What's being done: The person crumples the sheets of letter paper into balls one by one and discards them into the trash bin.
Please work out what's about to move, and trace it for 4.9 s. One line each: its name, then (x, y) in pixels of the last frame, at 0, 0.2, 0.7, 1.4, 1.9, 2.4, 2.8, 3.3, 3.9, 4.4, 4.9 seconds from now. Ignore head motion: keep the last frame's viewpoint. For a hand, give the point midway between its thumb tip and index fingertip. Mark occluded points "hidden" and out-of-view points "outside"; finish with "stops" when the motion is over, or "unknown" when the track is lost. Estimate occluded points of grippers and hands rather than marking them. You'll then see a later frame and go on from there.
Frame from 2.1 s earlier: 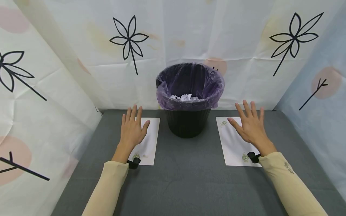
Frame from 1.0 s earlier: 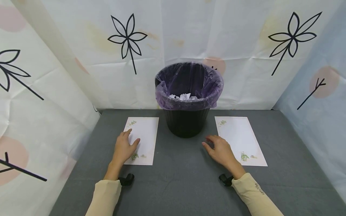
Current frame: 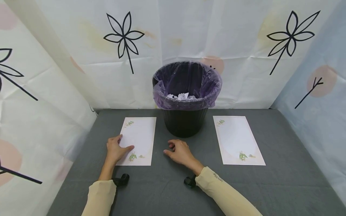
white floral letter paper: (137, 140) (137, 140) (137, 140) (140, 142) (141, 142) (140, 140) (142, 139) (149, 131) (162, 129) (175, 128) (189, 125)
left hand: (125, 142) (124, 142) (123, 143) (125, 142) (125, 144) (124, 142) (125, 140) (129, 137) (141, 137) (153, 139) (164, 131)
right hand: (165, 148) (160, 148) (155, 146) (153, 145) (155, 141) (154, 141) (156, 141) (166, 140) (184, 138) (199, 138) (211, 133)

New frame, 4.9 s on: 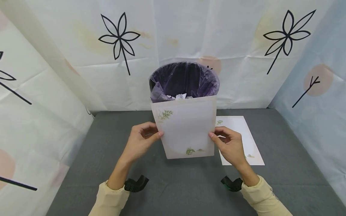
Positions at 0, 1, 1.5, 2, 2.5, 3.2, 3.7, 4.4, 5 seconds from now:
white floral letter paper: (187, 127) (190, 136) (186, 132) (186, 121) (186, 118) (183, 115) (181, 117) (184, 118) (186, 120)
left hand: (162, 133) (167, 128) (155, 124) (151, 122) (151, 125) (154, 123) (157, 125) (162, 126) (165, 123)
right hand: (209, 134) (212, 130) (225, 126) (221, 124) (224, 116) (217, 120) (205, 120) (201, 116) (200, 116)

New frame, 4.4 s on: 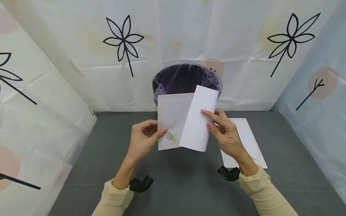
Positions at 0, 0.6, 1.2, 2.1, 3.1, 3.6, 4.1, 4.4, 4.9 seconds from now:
white floral letter paper: (187, 120) (189, 121) (193, 124) (189, 126) (189, 131) (189, 133) (190, 136) (190, 137) (190, 139)
left hand: (165, 128) (168, 125) (181, 124) (186, 126) (182, 132) (182, 133) (183, 133) stops
right hand: (204, 118) (202, 118) (200, 118) (195, 123) (195, 124) (199, 121) (201, 118) (200, 121) (201, 125)

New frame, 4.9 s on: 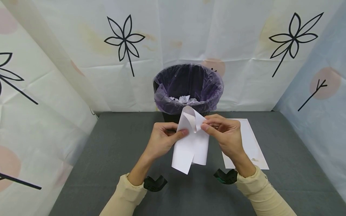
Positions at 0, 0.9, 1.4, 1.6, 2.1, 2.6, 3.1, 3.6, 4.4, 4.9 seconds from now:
white floral letter paper: (191, 140) (190, 142) (188, 147) (186, 148) (187, 148) (191, 149) (195, 148) (191, 147) (186, 138) (186, 139)
left hand: (186, 133) (186, 128) (185, 131) (186, 133) (185, 134) (187, 134) (192, 138) (191, 137) (184, 127) (184, 128)
right hand: (203, 125) (201, 125) (198, 131) (198, 133) (196, 135) (194, 132) (197, 130) (195, 130) (196, 139) (194, 136)

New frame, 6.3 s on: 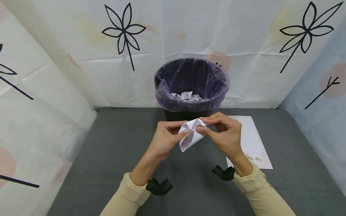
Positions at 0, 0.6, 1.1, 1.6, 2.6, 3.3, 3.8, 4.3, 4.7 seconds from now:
white floral letter paper: (191, 133) (195, 127) (195, 128) (194, 129) (193, 130) (195, 122) (195, 123) (192, 123) (191, 120)
left hand: (190, 128) (188, 127) (194, 126) (192, 126) (192, 128) (192, 121) (190, 121) (187, 119) (186, 116)
right hand: (200, 126) (207, 120) (205, 123) (203, 127) (200, 129) (205, 121) (201, 121) (201, 127) (200, 129)

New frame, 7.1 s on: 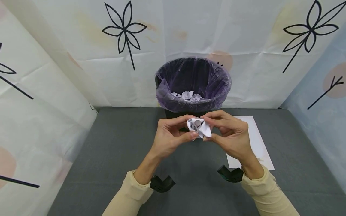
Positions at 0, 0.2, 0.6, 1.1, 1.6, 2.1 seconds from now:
left hand: (196, 127) (196, 127) (195, 124) (197, 125) (195, 119) (196, 121)
right hand: (205, 130) (205, 131) (208, 126) (202, 126) stops

